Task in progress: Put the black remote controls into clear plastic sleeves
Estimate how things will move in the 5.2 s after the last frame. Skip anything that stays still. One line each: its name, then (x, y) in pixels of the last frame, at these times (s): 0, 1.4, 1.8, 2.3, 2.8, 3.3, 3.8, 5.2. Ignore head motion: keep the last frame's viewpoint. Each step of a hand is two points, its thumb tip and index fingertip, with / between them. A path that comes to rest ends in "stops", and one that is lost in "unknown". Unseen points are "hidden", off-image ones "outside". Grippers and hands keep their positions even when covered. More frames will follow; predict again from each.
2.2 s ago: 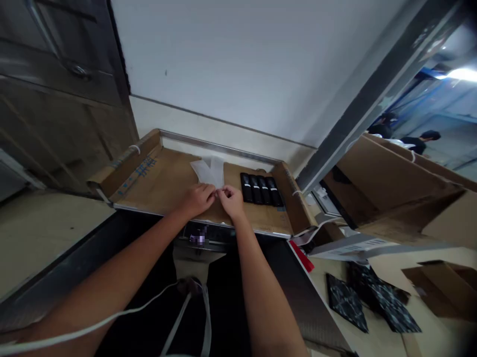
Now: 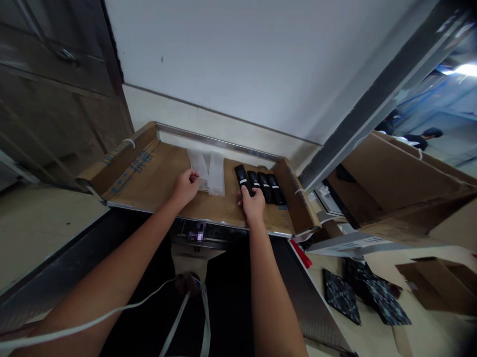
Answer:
black remote control: (243, 182) (242, 184) (242, 183) (241, 182) (225, 195) (226, 192) (225, 192) (212, 205)
clear plastic sleeve: (198, 168) (198, 168) (197, 168) (197, 168) (198, 165) (198, 164) (185, 166) (191, 186)
left hand: (199, 180)/(199, 179) (199, 180)/(199, 179) (199, 180)/(199, 179) (199, 180)/(199, 179) (203, 179)/(204, 178) (204, 180)/(204, 177) (204, 183)/(205, 180) (210, 207)/(209, 206)
right hand: (244, 186)/(246, 190) (242, 187)/(245, 189) (241, 187)/(244, 189) (241, 186)/(244, 189) (237, 196)/(236, 201) (237, 193)/(235, 197) (233, 193)/(230, 197) (217, 212)/(212, 200)

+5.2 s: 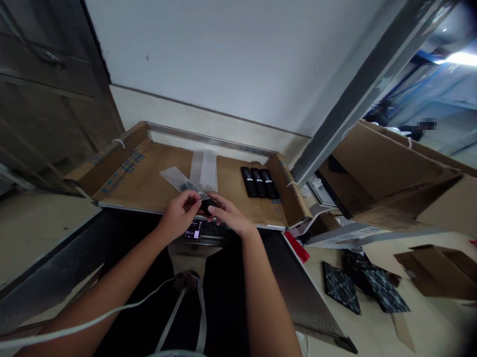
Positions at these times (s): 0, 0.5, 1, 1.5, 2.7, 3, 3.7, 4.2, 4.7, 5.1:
black remote control: (201, 200) (181, 186) (173, 190) (170, 190) (174, 190) (176, 184) (176, 186) (179, 203) (146, 237) (156, 234)
clear plastic sleeve: (180, 182) (171, 179) (168, 186) (170, 190) (180, 197) (181, 191) (179, 194) (179, 214) (145, 248) (155, 246)
left hand: (201, 203)/(200, 202) (185, 202)/(183, 201) (190, 206)/(189, 206) (191, 218)/(191, 216) (169, 181)/(174, 180) (159, 175)/(163, 167) (158, 160)/(170, 170) (175, 167)/(186, 175) (152, 190)/(161, 196) (156, 194)/(161, 201)
right hand: (207, 207)/(203, 197) (189, 205)/(196, 196) (191, 203)/(190, 194) (195, 209)/(190, 198) (193, 225)/(187, 220) (207, 201)/(209, 201) (173, 203)/(176, 201) (168, 235)/(170, 230) (118, 291)/(122, 287) (131, 282)/(138, 274)

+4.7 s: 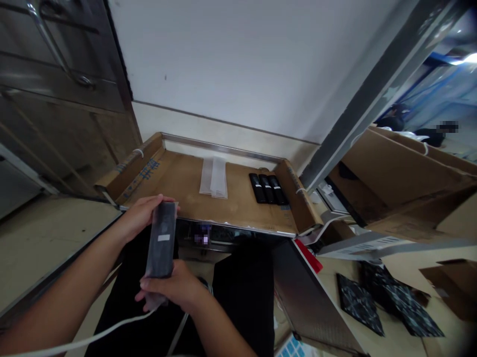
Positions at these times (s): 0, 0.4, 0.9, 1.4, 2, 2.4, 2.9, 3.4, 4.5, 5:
black remote control: (162, 239) (171, 237) (177, 231) (163, 199) (164, 166) (163, 164) (160, 170) stops
clear plastic sleeve: (161, 250) (170, 248) (175, 241) (157, 214) (160, 171) (159, 169) (154, 175) stops
left hand: (168, 195)/(176, 201) (171, 199)/(175, 206) (182, 213)/(182, 210) (181, 185)/(178, 183) (177, 169)/(173, 161) (177, 167)/(178, 164) (187, 176)/(188, 176) (187, 177)/(188, 177) (187, 177)/(188, 178) (210, 188)/(212, 181)
right hand: (140, 288)/(141, 285) (151, 281)/(155, 274) (159, 271)/(164, 266) (200, 235)/(202, 228) (239, 197)/(238, 199) (238, 197)/(237, 201) (244, 193)/(243, 197) (246, 191)/(244, 192) (249, 193)/(256, 186) (251, 192)/(258, 188)

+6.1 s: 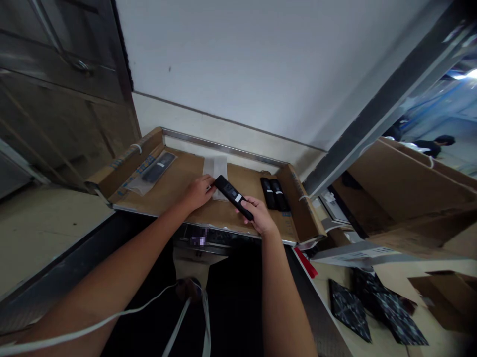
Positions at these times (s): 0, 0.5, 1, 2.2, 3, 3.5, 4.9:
right hand: (241, 202)/(239, 203) (241, 204)/(237, 206) (243, 202)/(238, 202) (242, 202)/(239, 203) (237, 204)/(234, 199) (235, 204)/(233, 200) (230, 216)/(232, 203)

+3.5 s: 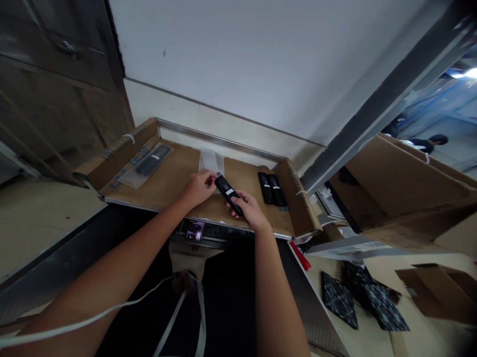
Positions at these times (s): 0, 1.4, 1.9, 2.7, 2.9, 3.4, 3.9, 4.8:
clear plastic sleeve: (210, 165) (209, 162) (206, 164) (217, 166) (220, 167) (219, 169) (218, 170) (209, 167)
left hand: (212, 182)/(217, 179) (217, 178)/(219, 176) (217, 179)/(220, 178) (214, 182)/(217, 179) (215, 182)/(218, 180) (218, 188)/(222, 188) (218, 188)/(222, 188) (216, 181)/(216, 181)
right hand: (232, 198)/(230, 194) (226, 210)/(228, 197) (216, 203)/(225, 178) (220, 197)/(230, 187) (220, 196)/(231, 189) (222, 191)/(232, 188) (223, 192)/(231, 190) (229, 201)/(228, 185)

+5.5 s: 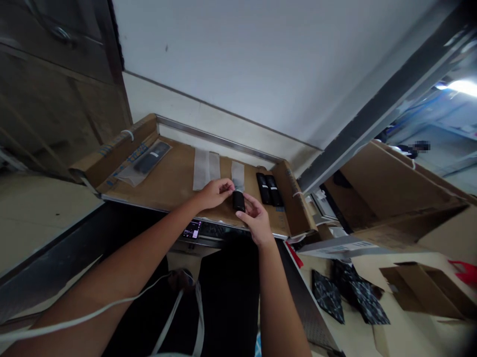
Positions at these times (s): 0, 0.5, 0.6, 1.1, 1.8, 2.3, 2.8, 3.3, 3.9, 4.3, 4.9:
black remote control: (238, 196) (237, 187) (237, 185) (231, 177) (235, 186) (236, 191) (166, 162) stops
black remote control: (264, 188) (264, 188) (264, 188) (264, 188) (264, 188) (264, 188) (264, 188) (265, 188) (255, 186) (250, 182) (224, 189)
clear plastic sleeve: (238, 177) (238, 176) (236, 177) (231, 176) (234, 193) (231, 200) (161, 169) stops
left hand: (232, 193)/(234, 192) (231, 194)/(232, 194) (231, 195)/(232, 196) (231, 200)/(233, 201) (239, 187)/(234, 180) (242, 196)/(237, 182) (174, 167)/(166, 151) (201, 174)/(198, 170) (204, 191)/(203, 186) (205, 184)/(202, 185) (205, 181)/(211, 175)
right hand: (237, 213)/(244, 194) (235, 200)/(244, 194) (235, 197)/(243, 193) (239, 191)/(240, 192) (254, 205)/(253, 202) (254, 200)/(252, 200) (254, 200)/(251, 201) (263, 196)/(271, 192) (252, 191)/(263, 190) (248, 189)/(253, 191) (234, 193)/(230, 193)

